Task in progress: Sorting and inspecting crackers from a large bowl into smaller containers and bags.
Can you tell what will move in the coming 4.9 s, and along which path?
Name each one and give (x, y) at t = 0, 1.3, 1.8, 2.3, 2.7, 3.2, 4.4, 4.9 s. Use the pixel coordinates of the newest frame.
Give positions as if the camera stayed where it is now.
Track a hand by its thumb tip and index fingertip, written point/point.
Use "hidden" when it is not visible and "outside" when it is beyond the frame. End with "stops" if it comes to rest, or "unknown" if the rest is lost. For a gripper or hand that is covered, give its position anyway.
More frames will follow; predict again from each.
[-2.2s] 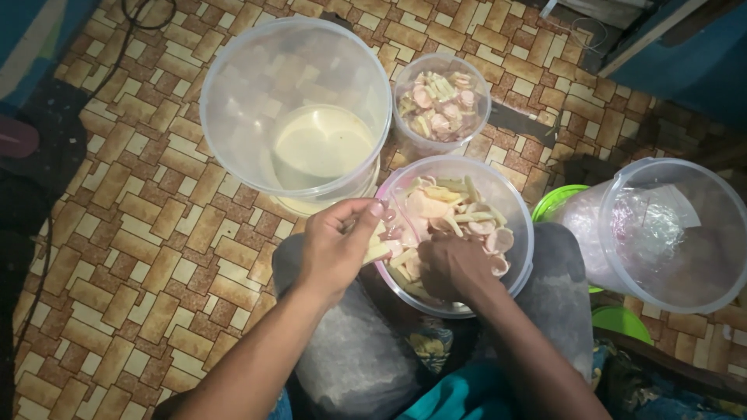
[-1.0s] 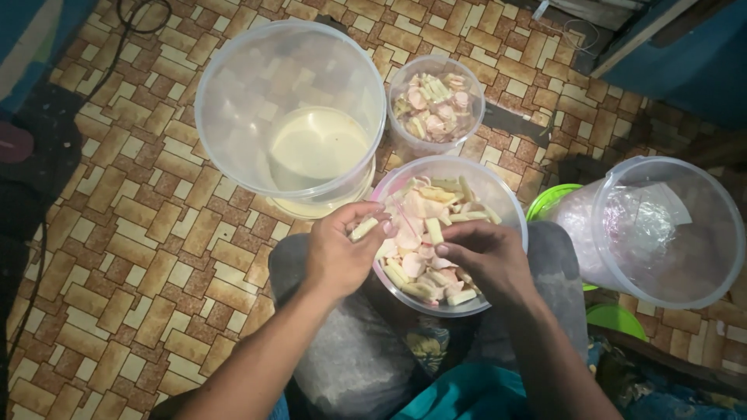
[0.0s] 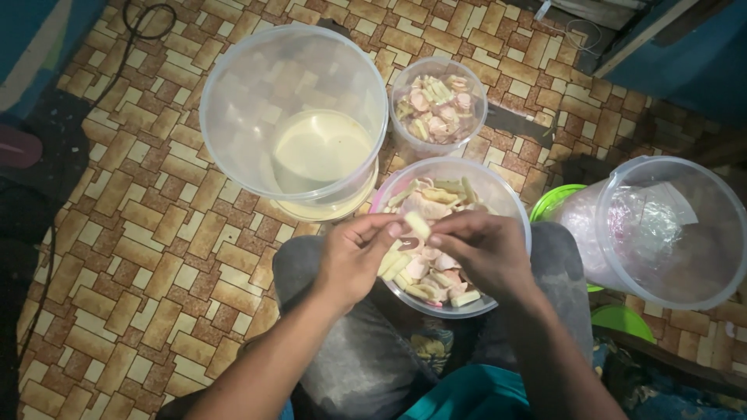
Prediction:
small clear plastic bag with yellow crackers: (397, 251) (398, 259) (402, 257) (413, 251) (414, 260) (409, 263) (406, 282) (403, 279)
pale yellow cracker stick: (417, 225) (436, 245) (441, 244) (455, 247) (452, 264) (434, 265) (424, 253) (417, 251)
left hand: (399, 228)/(403, 219) (404, 260)/(404, 232) (403, 263)/(405, 234) (404, 253)/(413, 215) (403, 263)/(421, 238) (403, 268)/(415, 240) (419, 243)/(426, 231) (408, 236)/(420, 226)
right hand: (431, 246)/(435, 231) (462, 247)/(455, 246) (466, 247)/(463, 245) (476, 254)/(474, 246) (482, 263)/(476, 270) (465, 262)/(454, 267) (446, 258)/(444, 248) (441, 266)/(439, 255)

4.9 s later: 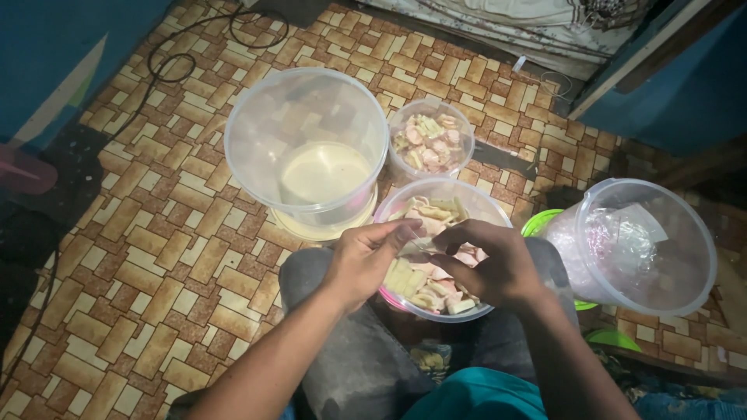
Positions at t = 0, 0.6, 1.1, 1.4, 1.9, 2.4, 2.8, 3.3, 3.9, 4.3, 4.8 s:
small clear plastic bag with yellow crackers: (405, 270) (404, 272) (406, 272) (405, 269) (406, 258) (384, 232) (382, 231) (389, 236) (404, 242) stops
pale yellow cracker stick: (418, 245) (414, 255) (413, 261) (411, 260) (416, 248) (381, 218) (380, 215) (392, 223) hidden hidden hidden
pale yellow cracker stick: hidden hidden hidden hidden hidden hidden hidden (441, 242) (409, 228) stops
left hand: (410, 230)/(420, 224) (413, 233)/(421, 225) (416, 235)/(424, 229) (414, 235)/(421, 229) (411, 244)/(405, 220) (381, 219)/(371, 201) (375, 215)/(365, 197) (383, 218)/(374, 206) (389, 227)/(387, 218) (378, 227)/(386, 221) (398, 246)/(396, 220)
right hand: (440, 259)/(437, 248) (431, 267)/(427, 257) (425, 272)/(428, 262) (425, 263)/(424, 259) (434, 246)/(427, 246) (417, 269)/(411, 265) (402, 289)/(407, 282) (448, 244)/(436, 237) (434, 242)/(430, 227) (428, 239)/(433, 227) (424, 233)/(435, 223)

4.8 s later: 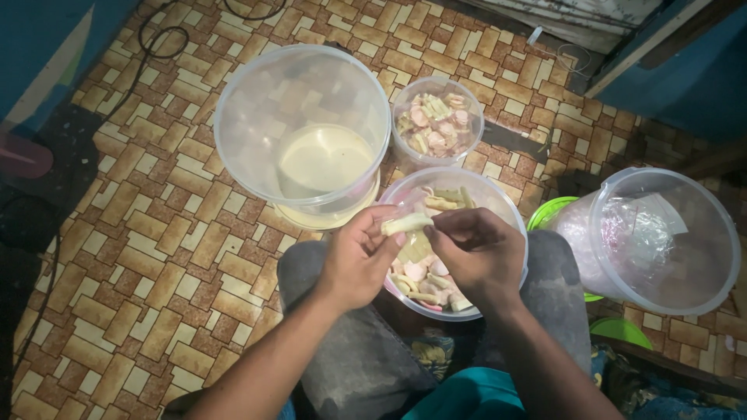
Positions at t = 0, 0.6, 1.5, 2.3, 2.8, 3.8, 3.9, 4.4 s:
small clear plastic bag with yellow crackers: (411, 239) (411, 252) (411, 256) (407, 252) (406, 252) (398, 262) (397, 261) (394, 255)
pale yellow cracker stick: (406, 223) (411, 230) (418, 237) (436, 237) (431, 235) (418, 230) (415, 229) (407, 233)
left hand: (400, 242)/(399, 214) (402, 237)/(409, 224) (405, 244)/(399, 211) (408, 254)/(403, 226) (410, 254)/(403, 225) (403, 227)/(400, 219) (401, 223)/(399, 217) (395, 221)/(396, 212)
right hand: (428, 228)/(439, 217) (430, 238)/(430, 228) (457, 223)/(438, 215) (466, 235)/(459, 239) (463, 233)/(455, 238) (428, 235)/(435, 226) (426, 237)/(432, 226) (419, 252)/(423, 232)

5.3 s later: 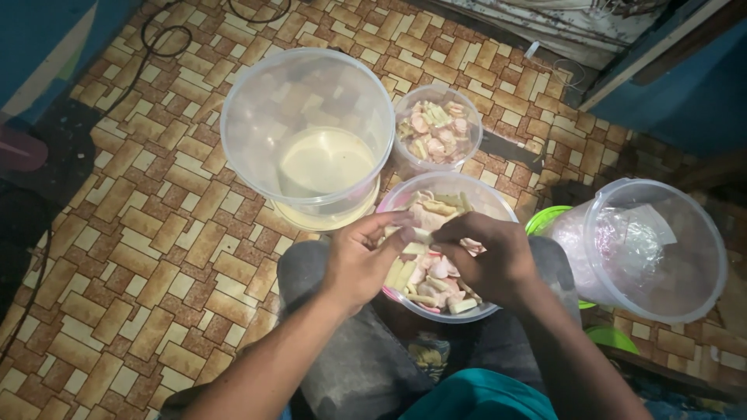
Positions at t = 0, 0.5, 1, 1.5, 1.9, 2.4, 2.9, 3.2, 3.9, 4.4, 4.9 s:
small clear plastic bag with yellow crackers: (406, 261) (407, 262) (408, 262) (408, 261) (402, 235) (401, 233) (405, 238) (414, 251) (431, 248) (419, 251) (415, 256)
left hand: (415, 233)/(413, 215) (414, 227)/(415, 222) (418, 230)/(419, 222) (416, 229)/(422, 222) (415, 246)/(404, 220) (419, 241)/(407, 218) (422, 247)/(412, 221) (419, 247)/(415, 219) (417, 256)/(413, 253) (418, 247)/(413, 223) (424, 259)/(425, 243)
right hand: (439, 245)/(438, 238) (439, 256)/(438, 243) (437, 253)/(436, 248) (436, 257)/(434, 252) (439, 253)/(438, 242) (440, 249)/(437, 242) (433, 245)/(432, 239) (432, 237)/(429, 233) (453, 223)/(451, 222) (441, 244)/(442, 231) (436, 252)/(440, 235)

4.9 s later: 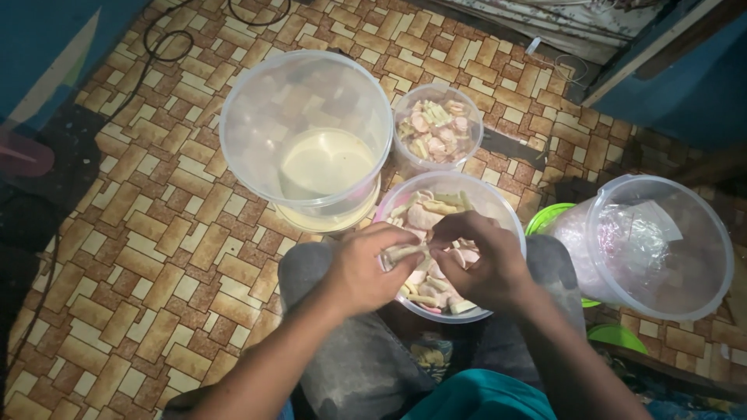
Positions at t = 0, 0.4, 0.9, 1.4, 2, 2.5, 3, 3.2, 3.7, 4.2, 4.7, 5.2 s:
small clear plastic bag with yellow crackers: (411, 257) (418, 268) (420, 273) (423, 272) (422, 256) (421, 260) (420, 268) (417, 277) (420, 283) (421, 281) (352, 150) (307, 162)
left hand: (420, 259)/(420, 243) (412, 261)/(418, 254) (412, 257)/(413, 259) (407, 261)/(402, 264) (396, 270)/(393, 264) (389, 274)/(385, 262) (400, 256)/(404, 231) (402, 256)/(409, 236) (411, 261)/(417, 237) (413, 258)/(409, 238) (260, 172)/(240, 135) (322, 199)/(338, 186)
right hand: (432, 252)/(435, 234) (429, 259)/(430, 249) (426, 258)/(447, 263) (431, 262)/(458, 274) (439, 258)/(461, 271) (454, 257)/(472, 256) (447, 257)/(459, 238) (429, 267)/(431, 244) (421, 268)/(433, 258) (419, 260)/(420, 258) (394, 158)/(392, 148) (487, 183)/(483, 197)

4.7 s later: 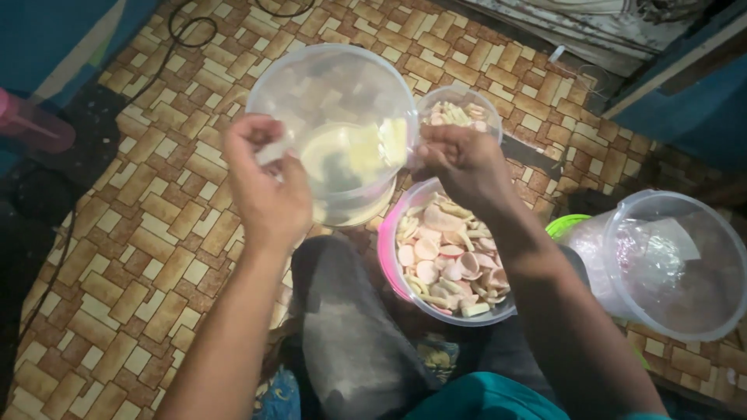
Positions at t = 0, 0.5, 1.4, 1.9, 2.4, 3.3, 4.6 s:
small clear plastic bag with yellow crackers: (371, 146) (328, 155) stops
small empty clear plastic bag: hidden hidden hidden (648, 236) (723, 244) (495, 233) (432, 233)
left hand: (290, 159)/(275, 120) (347, 191)/(364, 179) (529, 319)/(537, 274) (552, 310)/(564, 274) (659, 293)/(649, 239) (477, 214)/(474, 224) (441, 256)/(430, 262)
right hand: (421, 154)/(419, 144) (511, 187)/(506, 200) (682, 270)/(669, 253) (635, 237)/(629, 233) outside (524, 267)/(522, 192) (446, 246)/(436, 246)

